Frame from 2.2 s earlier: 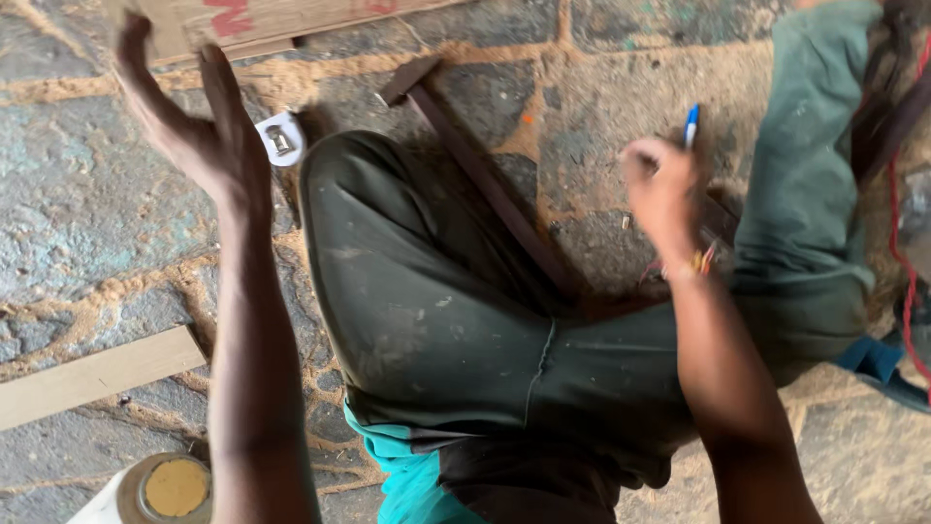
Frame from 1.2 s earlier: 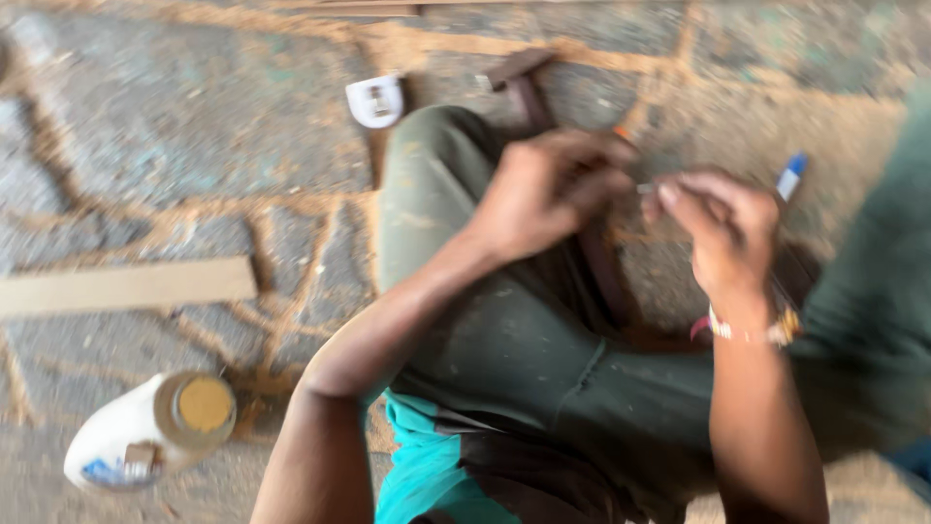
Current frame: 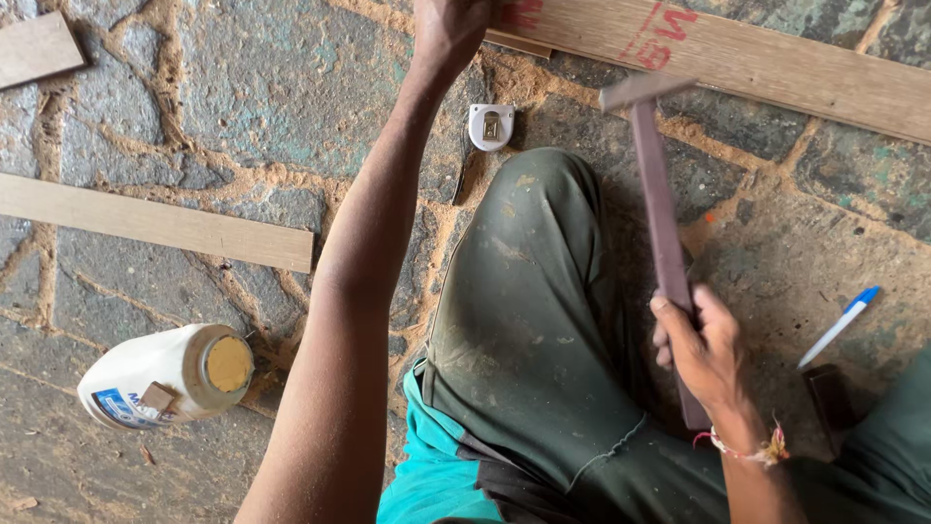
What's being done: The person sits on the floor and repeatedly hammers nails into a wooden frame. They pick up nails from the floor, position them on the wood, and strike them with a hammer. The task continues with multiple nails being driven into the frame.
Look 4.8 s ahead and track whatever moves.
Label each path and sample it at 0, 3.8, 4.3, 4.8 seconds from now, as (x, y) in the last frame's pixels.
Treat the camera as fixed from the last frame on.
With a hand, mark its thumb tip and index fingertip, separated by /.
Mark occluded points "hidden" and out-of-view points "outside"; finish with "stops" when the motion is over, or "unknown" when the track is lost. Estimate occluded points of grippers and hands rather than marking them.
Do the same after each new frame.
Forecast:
hammer with dark reddish-brown handle: (663, 233) (610, 56) (634, 240) (662, 295)
right hand: (658, 299)/(659, 304) (582, 152)/(609, 152) (650, 299)/(642, 321) (773, 332)/(776, 335)

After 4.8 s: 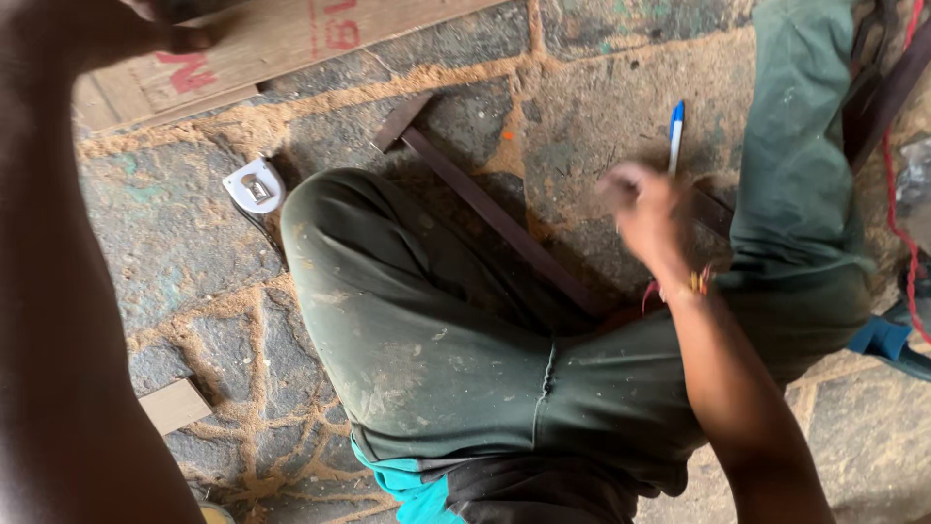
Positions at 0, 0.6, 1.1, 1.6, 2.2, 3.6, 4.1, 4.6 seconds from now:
hammer with dark reddish-brown handle: (487, 207) (487, 207) (487, 207) (487, 207) (494, 203) (412, 121) (415, 135) (398, 139)
left hand: (200, 56)/(163, 3) (207, 56)/(171, 39) (346, 101)/(361, 48) (476, 211)/(508, 203) (212, 30)/(197, 27) unknown
right hand: (599, 188)/(605, 188) (641, 165)/(629, 155) (601, 173)/(606, 170) (518, 204)/(541, 170) (508, 242)/(524, 239) (436, 182)/(455, 174) (441, 192)/(463, 182) (425, 202)/(441, 190)

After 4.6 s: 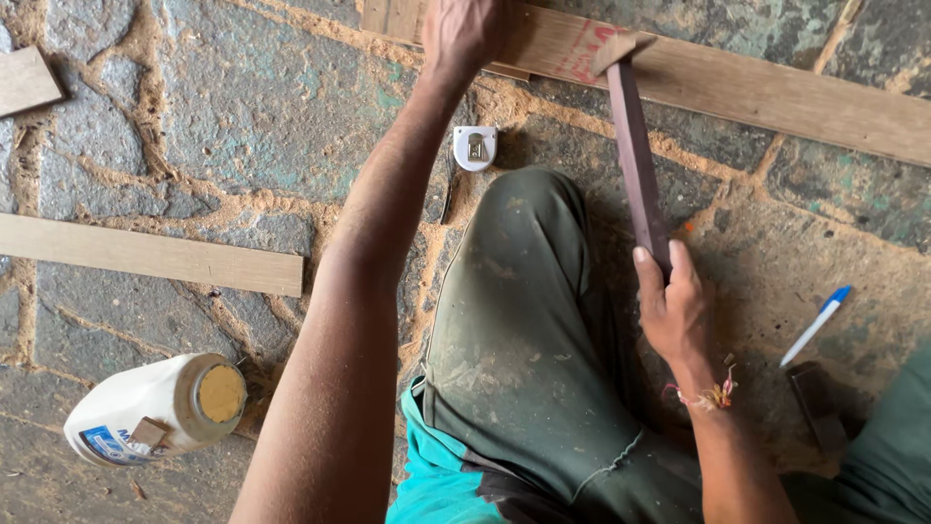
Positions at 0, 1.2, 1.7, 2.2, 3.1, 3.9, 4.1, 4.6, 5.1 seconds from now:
hammer with dark reddish-brown handle: (640, 182) (596, 120) (608, 118) (658, 94) (610, 128) (672, 294) stops
left hand: outside outside outside outside outside (550, 26)/outside (547, 17)/outside (658, 98)/(679, 67) (764, 326)/(789, 307)
right hand: (638, 247)/(652, 245) (616, 190)/(633, 188) (618, 183)/(634, 195) (630, 179)/(648, 182) (615, 198)/(639, 198) (815, 337)/(817, 332) (805, 340)/(818, 328) (813, 328)/(816, 319) (768, 340)/(767, 326)

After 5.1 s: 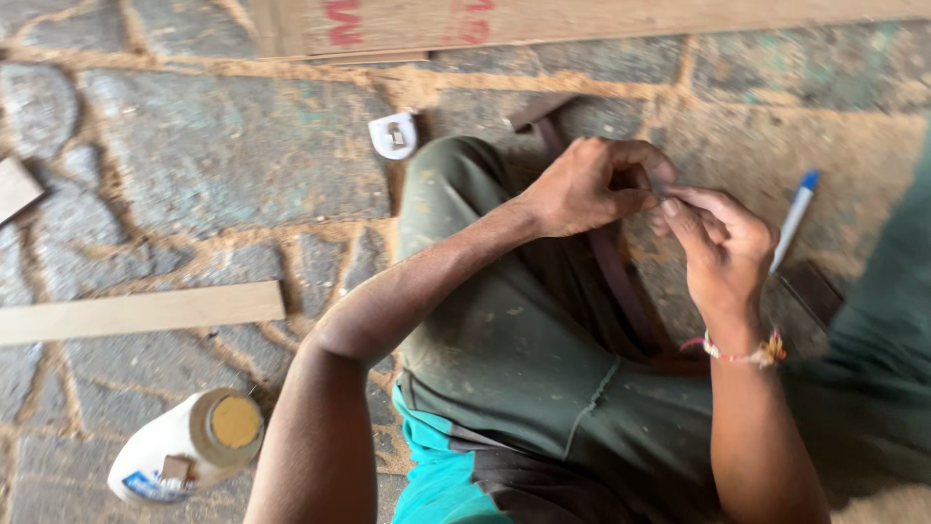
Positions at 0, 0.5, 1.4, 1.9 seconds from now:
hammer with dark reddish-brown handle: (604, 255) (583, 208) (529, 84) (529, 89)
left hand: (648, 194)/(665, 168) outside outside outside
right hand: (663, 208)/(664, 196) (594, 254)/(608, 243) (554, 169)/(573, 135) (559, 165)/(577, 140)

